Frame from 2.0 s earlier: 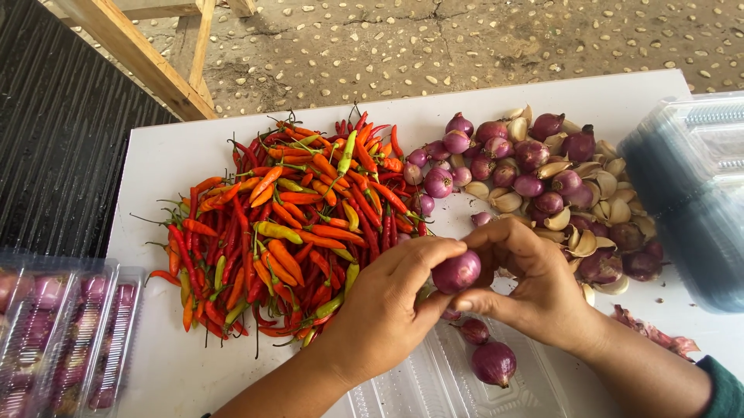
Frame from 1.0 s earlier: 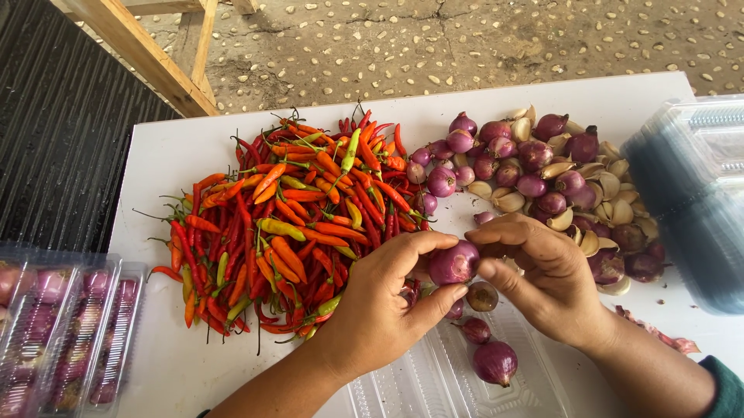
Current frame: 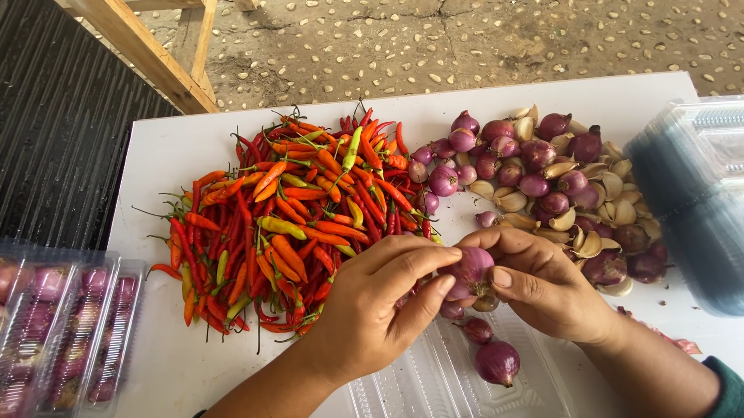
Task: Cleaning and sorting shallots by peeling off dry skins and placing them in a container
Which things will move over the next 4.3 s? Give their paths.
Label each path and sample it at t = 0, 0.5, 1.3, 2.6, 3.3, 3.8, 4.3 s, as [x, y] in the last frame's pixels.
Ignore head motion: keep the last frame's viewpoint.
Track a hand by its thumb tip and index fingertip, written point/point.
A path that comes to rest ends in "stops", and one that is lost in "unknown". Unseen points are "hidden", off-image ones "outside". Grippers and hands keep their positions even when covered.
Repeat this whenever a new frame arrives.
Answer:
large oval purple shallot: [470, 272] [452, 287] [481, 314] [463, 271] [466, 262] [464, 279] [480, 264]
left hand: [446, 280]/[458, 252] [449, 309]/[445, 275] [468, 300]/[456, 298] [445, 286]/[445, 270] [433, 269]/[435, 265] [432, 284]/[426, 284] [421, 255]/[423, 250]
right hand: [498, 276]/[461, 252] [476, 292]/[442, 270] [483, 278]/[467, 289] [468, 305]/[464, 251] [464, 295]/[473, 242] [455, 305]/[480, 264] [508, 289]/[481, 239]

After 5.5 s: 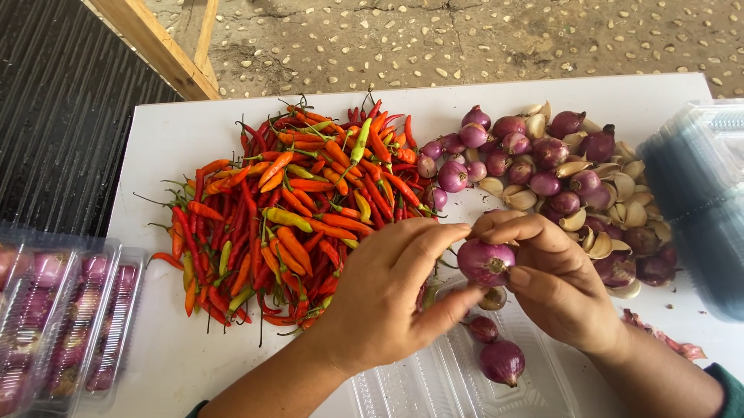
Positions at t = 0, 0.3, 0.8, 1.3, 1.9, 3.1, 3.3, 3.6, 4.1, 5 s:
large oval purple shallot: [486, 261] [463, 262] [466, 271] [465, 258] [538, 305] [531, 346] [522, 346] [507, 331] [502, 335] [495, 331]
large round purple shallot: [502, 361] [502, 361] [502, 361] [502, 361] [502, 361] [502, 361] [502, 361] [502, 361] [512, 374] [500, 394]
small dark red pointed shallot: [484, 329] [484, 329] [484, 329] [484, 329] hidden hidden hidden hidden [472, 356] [465, 334]
left hand: [480, 289]/[467, 229] [468, 281]/[465, 232] [471, 295]/[472, 249] [467, 280]/[466, 237] [487, 358]/[480, 320] [476, 361]/[472, 367] [471, 358]/[457, 363] [469, 356]/[454, 362] [471, 375]/[451, 347] [464, 336]/[443, 324]
right hand: [516, 276]/[495, 242] [487, 282]/[479, 258] [490, 266]/[490, 261] [518, 244]/[500, 213] [526, 337]/[505, 292] [525, 387]/[510, 344] [520, 382]/[509, 341] [510, 362]/[493, 332] [512, 355]/[512, 335] [505, 409]/[536, 395]

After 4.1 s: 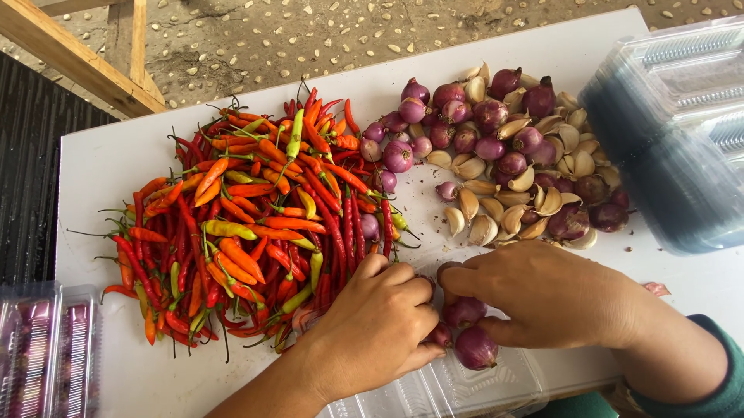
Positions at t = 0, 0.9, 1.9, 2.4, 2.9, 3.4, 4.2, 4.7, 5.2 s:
large round purple shallot: [475, 347] [471, 368] [446, 350] stops
round pink-purple shallot: [398, 156] [398, 156] [398, 156] [396, 151] [422, 177] [440, 172] [406, 252] [399, 261] [411, 260]
small dark red pointed shallot: [439, 336] [427, 315] stops
left hand: [441, 354]/[418, 330] [426, 318]/[405, 309] [451, 372]/[429, 310] [439, 364]/[405, 304] [441, 363]/[409, 305] [449, 318]/[384, 279] [417, 269]/[391, 242] [413, 272]/[396, 237] [412, 262]/[409, 246]
right hand: [478, 328]/[475, 307] [479, 381]/[508, 361] [445, 343]/[455, 339] [411, 212]/[388, 163] [417, 191]/[396, 144] [442, 199]/[443, 149] [424, 278]/[416, 233] [427, 267]/[426, 255] [430, 254]/[436, 261]

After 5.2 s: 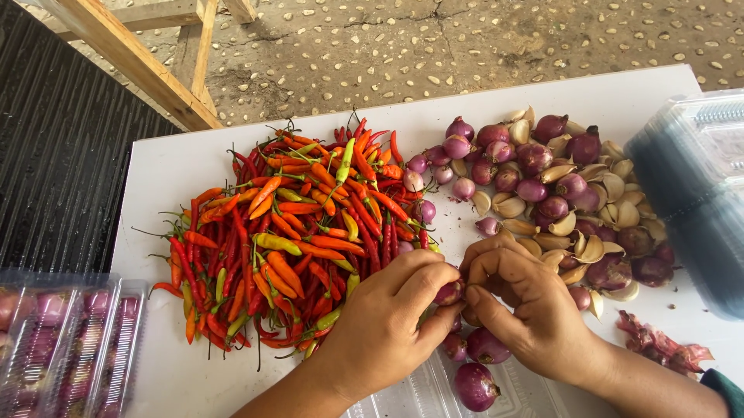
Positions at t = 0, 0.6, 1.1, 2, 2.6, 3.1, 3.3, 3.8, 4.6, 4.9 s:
left hand: [454, 295]/[454, 279] [454, 304]/[444, 275] [469, 313]/[444, 277] [450, 305]/[466, 284] [459, 309]/[464, 284] [452, 305]/[458, 273] [456, 310]/[461, 274] [452, 303]/[457, 253] [473, 327]/[454, 273] [474, 327]/[441, 279]
right hand: [470, 288]/[476, 296] [467, 297]/[458, 280] [489, 262]/[487, 258] [492, 276]/[496, 273] [470, 293]/[468, 272] [479, 284]/[476, 267] [479, 280]/[479, 271] [482, 289]/[472, 272] [478, 302]/[469, 284] [474, 293]/[468, 285]

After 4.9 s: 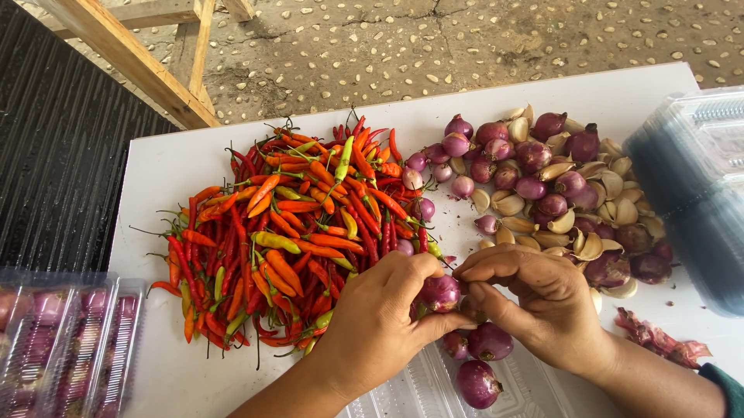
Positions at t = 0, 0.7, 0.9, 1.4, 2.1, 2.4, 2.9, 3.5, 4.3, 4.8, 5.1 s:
round pink-purple shallot: [441, 293] [449, 305] [449, 304] [449, 290] [518, 359] [533, 390] [517, 390] outside outside stops
small oval purple shallot: [531, 187] [531, 187] [531, 187] [531, 187] [531, 187] [531, 187] [531, 187] [531, 187] [531, 187] [528, 196] [518, 286]
left hand: [472, 323]/[439, 276] [468, 326]/[447, 284] [476, 332]/[442, 286] [464, 308]/[458, 267] [482, 370]/[454, 323] [491, 380]/[479, 346] [486, 383]/[483, 346] [483, 376]/[488, 343] [482, 383]/[501, 332] [483, 380]/[493, 341] [482, 379]/[493, 339]
right hand: [472, 290]/[466, 282] [473, 298]/[476, 293] [486, 290]/[485, 288] [497, 245]/[489, 241] [510, 403]/[491, 359] [526, 402]/[518, 401] [535, 411]/[521, 405] outside [498, 300]/[498, 300] [535, 209]/[540, 187] [517, 302]/[512, 290]

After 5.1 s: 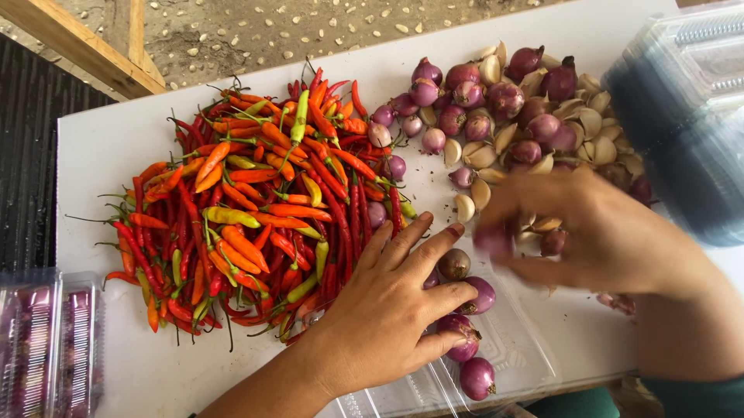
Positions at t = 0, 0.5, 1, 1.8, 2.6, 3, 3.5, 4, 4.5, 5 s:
small oval purple shallot: [494, 238] [492, 325] stops
small brownish-red shallot: [555, 242] [555, 242] [555, 242] [539, 250] [430, 256] [423, 240] [425, 253] [425, 254] [440, 264] [434, 247]
left hand: [463, 336]/[472, 295] [462, 338]/[464, 296] [458, 358]/[490, 329] [462, 364]/[490, 328] [446, 276]/[424, 243] [430, 267]/[419, 220] [441, 281]/[417, 244] [438, 277]/[423, 244] [442, 283]/[456, 233] [436, 273]/[442, 223]
right hand: [495, 255]/[489, 243] [499, 327]/[507, 304] [577, 203]/[580, 199] [537, 262]/[531, 253] [464, 265]/[456, 247] [467, 253]/[461, 235] [452, 263]/[456, 243] [460, 269]/[455, 251] [480, 250]/[483, 247] [454, 264]/[448, 241]

